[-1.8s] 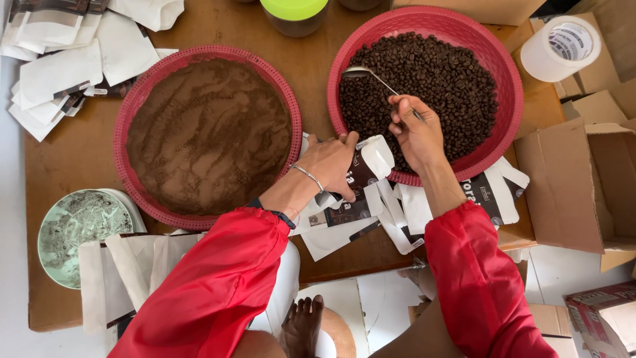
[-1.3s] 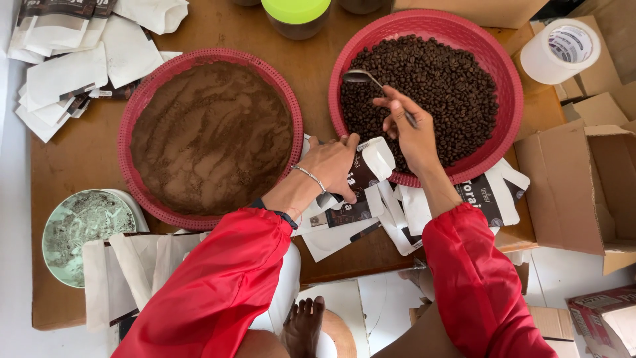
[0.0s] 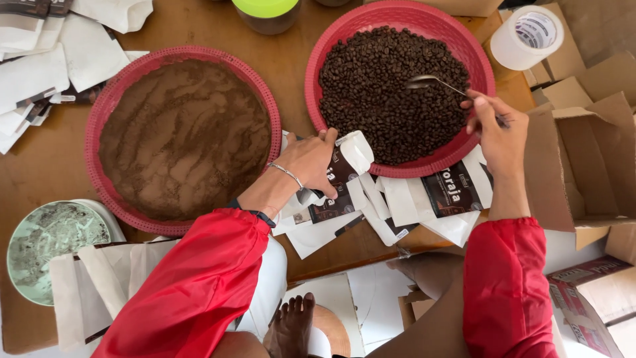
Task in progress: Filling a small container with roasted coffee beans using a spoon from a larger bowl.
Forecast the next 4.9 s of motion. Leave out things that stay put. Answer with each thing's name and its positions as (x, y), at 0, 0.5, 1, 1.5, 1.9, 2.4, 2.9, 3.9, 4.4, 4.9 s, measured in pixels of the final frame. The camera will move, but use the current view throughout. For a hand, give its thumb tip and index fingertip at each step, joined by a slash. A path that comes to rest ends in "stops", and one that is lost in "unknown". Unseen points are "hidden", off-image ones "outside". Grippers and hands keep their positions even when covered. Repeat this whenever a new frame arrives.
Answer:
metal spoon: (446, 86) (431, 111) (440, 107) (429, 132) (421, 119) (424, 112) (462, 74) (437, 91) (419, 103) (418, 99)
right hand: (479, 102)/(471, 92) (477, 94)/(453, 103) (491, 96)/(467, 128) (470, 117)/(465, 142) (467, 108)/(449, 126) (473, 105)/(456, 118) (497, 89)/(479, 98) (475, 92)/(455, 110) (452, 98)/(443, 125) (449, 98)/(445, 119)

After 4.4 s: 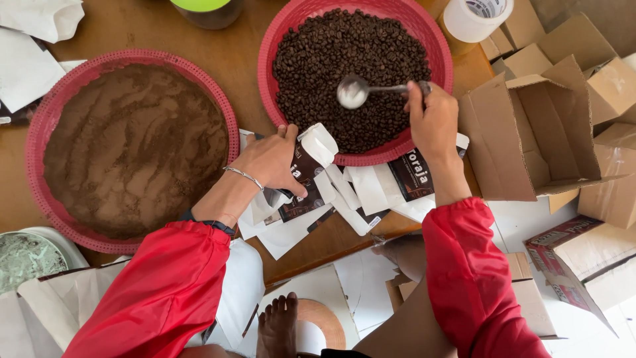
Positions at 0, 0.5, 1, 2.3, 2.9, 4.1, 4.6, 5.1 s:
metal spoon: (380, 89) (378, 86) (380, 83) (359, 103) (362, 109) (368, 97) (378, 88) (363, 98)
left hand: (302, 192)/(290, 135) (299, 197)/(291, 135) (289, 203)/(291, 137) stops
right hand: (411, 82)/(406, 110) (408, 82)/(408, 104) (414, 76)/(408, 97) (395, 81)/(399, 114) (406, 93)/(394, 112) (412, 78)/(399, 100) (418, 77)/(411, 99) (394, 86)/(394, 110)

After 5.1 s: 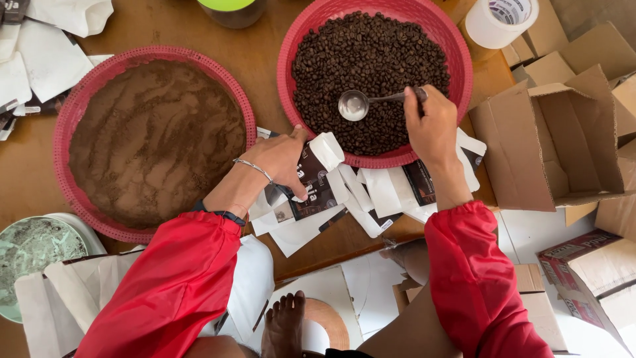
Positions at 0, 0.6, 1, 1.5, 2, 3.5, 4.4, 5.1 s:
metal spoon: (379, 99) (378, 104) (380, 97) (384, 93) (380, 100) (393, 90) (433, 55) (404, 78)
brown and white Toraja coffee pouch: (314, 162) (315, 163) (315, 163) (315, 163) (315, 163) (314, 149) (317, 126) (333, 129)
left hand: (303, 199)/(299, 131) (303, 200)/(298, 129) (303, 200)/(298, 130) (305, 199)/(300, 128) (303, 199)/(298, 128) (312, 186)/(300, 123) (329, 160)/(297, 113) (337, 164)/(325, 97)
right hand: (410, 88)/(409, 112) (419, 87)/(421, 122) (419, 84)/(412, 116) (426, 82)/(416, 115) (414, 86)/(414, 118) (442, 76)/(437, 111) (477, 67)/(457, 79) (416, 87)/(410, 83)

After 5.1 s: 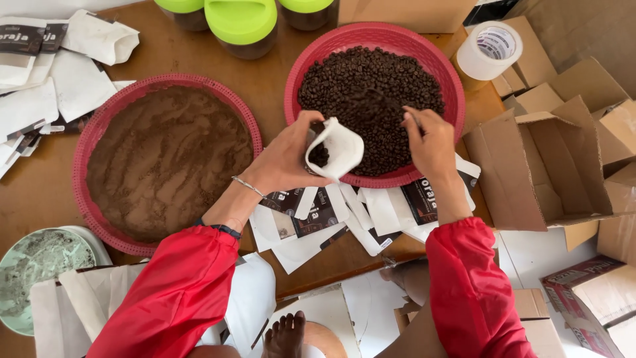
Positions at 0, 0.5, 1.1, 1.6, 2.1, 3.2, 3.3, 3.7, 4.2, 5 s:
metal spoon: (396, 107) (449, 88) (392, 102) (417, 102) (427, 98) (450, 144) (447, 145) (431, 150) (435, 132) (461, 121)
brown and white Toraja coffee pouch: (329, 153) (322, 167) stops
left hand: (333, 185)/(322, 125) (328, 205)/(316, 152) (326, 204)/(312, 155) stops
right hand: (407, 115)/(401, 112) (473, 102)/(458, 107) (418, 114)/(407, 124) (452, 112)/(437, 123) (466, 108)/(452, 97) (498, 122)/(477, 134) (490, 120)/(472, 137) (470, 129)/(466, 160) (484, 119)/(462, 145) (503, 123)/(480, 132)

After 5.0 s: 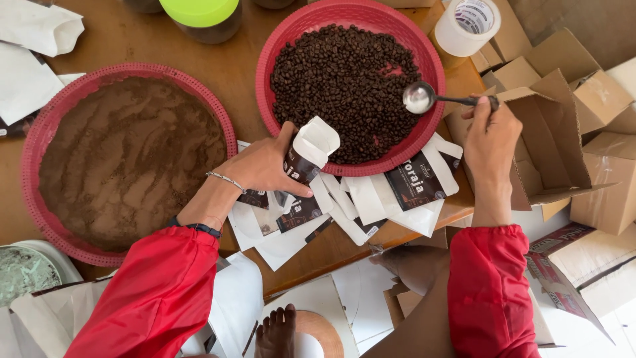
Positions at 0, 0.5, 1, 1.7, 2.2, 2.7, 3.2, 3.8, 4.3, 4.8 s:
metal spoon: (445, 99) (419, 118) (407, 96) (432, 113) (402, 103) (430, 104) (427, 104) (416, 120) (406, 110) (411, 122)
right hand: (487, 100)/(465, 110) (459, 100)/(449, 131) (452, 94)/(432, 96) (472, 99)/(460, 121) (430, 99)/(414, 99) (472, 98)/(458, 95) (463, 100)/(449, 100) (458, 105)/(444, 120) (446, 101)/(433, 102) (461, 105)/(444, 116)

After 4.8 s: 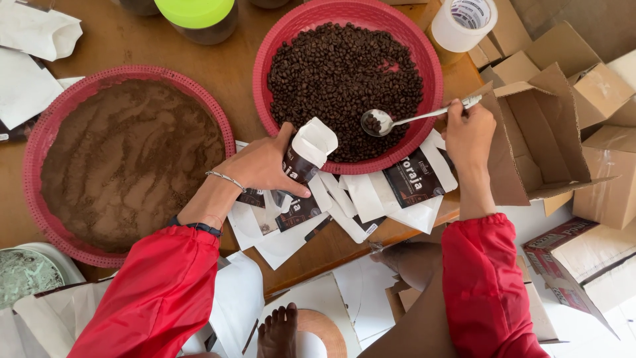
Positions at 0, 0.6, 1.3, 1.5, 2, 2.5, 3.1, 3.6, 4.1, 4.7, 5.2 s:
metal spoon: (410, 119) (414, 119) (419, 105) (419, 105) (404, 108) (374, 114) (440, 83) (404, 115) (397, 66) (398, 108) (383, 60)
brown and white Toraja coffee pouch: (305, 157) (305, 158) (306, 158) (307, 158) (326, 151) (317, 142) (305, 154) stops
left hand: (310, 196)/(293, 143) (310, 197)/(292, 142) (310, 199)/(292, 144) (312, 198)/(293, 145) (323, 187)/(305, 136) (331, 177)/(297, 135) (311, 191)/(286, 140) stops
right hand: (460, 102)/(443, 113) (458, 110)/(444, 120) (468, 96)/(451, 103) (469, 95)/(452, 100) (461, 100)/(443, 98) (419, 126)/(405, 117) (469, 96)/(464, 82) (431, 111)/(413, 117) (432, 88)/(424, 68) (420, 107)/(404, 107) (414, 82)/(403, 63)

